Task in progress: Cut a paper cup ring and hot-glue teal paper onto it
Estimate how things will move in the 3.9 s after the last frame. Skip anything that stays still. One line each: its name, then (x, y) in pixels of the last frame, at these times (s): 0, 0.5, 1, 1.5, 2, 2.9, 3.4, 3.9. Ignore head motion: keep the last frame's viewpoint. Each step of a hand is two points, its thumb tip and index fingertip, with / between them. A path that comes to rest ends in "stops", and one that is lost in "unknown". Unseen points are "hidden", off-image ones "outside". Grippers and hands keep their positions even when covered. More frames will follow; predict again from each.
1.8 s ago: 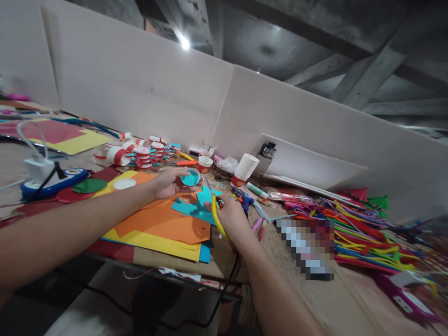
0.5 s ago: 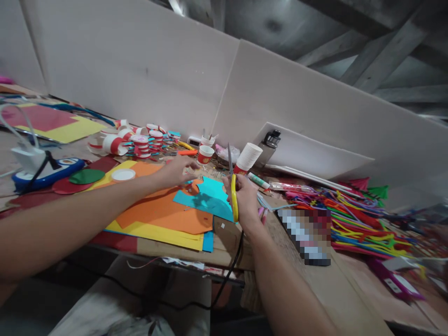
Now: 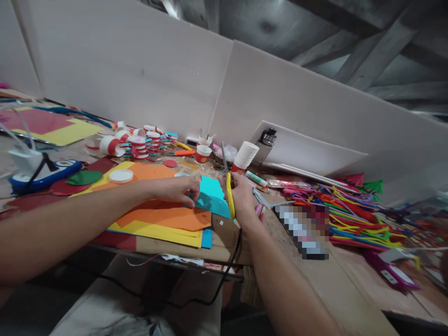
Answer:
yellow and red handled scissors: (228, 177) (230, 175) (231, 177) (229, 177) (228, 178) (219, 180) stops
paper cup ring with teal paper: hidden hidden hidden (181, 178) (184, 175) (186, 172) (198, 182) (209, 185)
teal paper offcut: (207, 189) (192, 244) (192, 244) (192, 244) hidden hidden hidden hidden
left hand: (194, 207)/(193, 205) (191, 193)/(195, 196) (194, 178)/(195, 174) (197, 214)/(195, 216) (187, 183)/(184, 195) (183, 167)/(181, 168) (202, 178)/(199, 175) (207, 177)/(214, 180)
right hand: (219, 176)/(221, 176) (222, 175)/(223, 177) (221, 175)/(223, 180) (219, 177)/(221, 180) (219, 178)/(220, 181) (216, 184)/(217, 173) (208, 183)/(211, 175) (213, 186)/(215, 172)

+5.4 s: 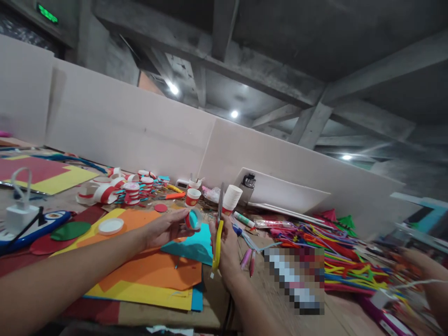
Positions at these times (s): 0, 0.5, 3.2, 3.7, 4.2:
yellow and red handled scissors: hidden (217, 224) (195, 243) stops
paper cup ring with teal paper: (192, 220) (190, 208) hidden (182, 201) (182, 204)
left hand: (190, 211)/(195, 214) (185, 208)/(192, 201) unknown

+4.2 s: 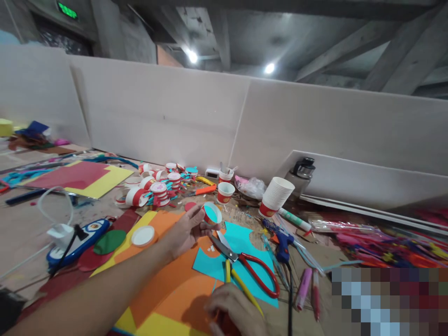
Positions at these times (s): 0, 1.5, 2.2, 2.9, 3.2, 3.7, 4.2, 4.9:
yellow and red handled scissors: (233, 259) (231, 257) (241, 248) (252, 238) (249, 237) (245, 236) (244, 245) (239, 243)
paper cup ring with teal paper: (212, 214) (206, 206) (204, 202) (203, 203) (212, 217) (209, 209) (210, 212) (212, 214)
left hand: (205, 211)/(210, 210) (201, 206)/(203, 206) (199, 203)/(200, 201) (197, 202)/(199, 204) (211, 217)/(213, 211) (206, 218)/(206, 197) (210, 226)/(209, 199) (213, 231)/(208, 203)
right hand: (211, 318)/(206, 313) (246, 258)/(240, 249) unknown

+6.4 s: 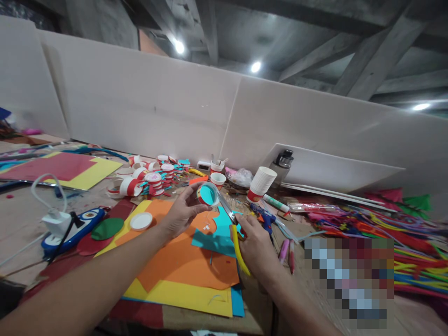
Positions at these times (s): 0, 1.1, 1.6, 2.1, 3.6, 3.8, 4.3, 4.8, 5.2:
left hand: (209, 206)/(205, 185) (208, 210)/(211, 190) (203, 205)/(210, 195) (202, 207)/(210, 198) (199, 201)/(213, 196) (198, 199)/(213, 195) (198, 196)/(209, 190) (200, 198)/(213, 198) (199, 193)/(211, 196)

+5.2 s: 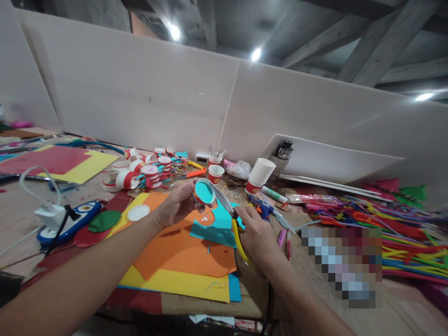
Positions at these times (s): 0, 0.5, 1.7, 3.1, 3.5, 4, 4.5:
left hand: (195, 184)/(208, 187) (195, 186)/(208, 192) (196, 188)/(207, 195) (195, 183)/(206, 198) (196, 184)/(210, 185) (198, 186)/(208, 197) (195, 182)/(210, 186)

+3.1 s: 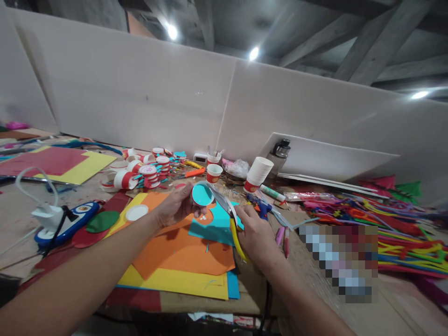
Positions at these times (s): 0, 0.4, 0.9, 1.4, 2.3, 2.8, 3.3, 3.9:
left hand: (192, 182)/(204, 197) (193, 183)/(208, 184) (195, 185)/(206, 196) (192, 180)/(208, 185) (194, 184)/(206, 194) (197, 184)/(206, 196) (196, 181)/(209, 194) (199, 186)/(212, 191)

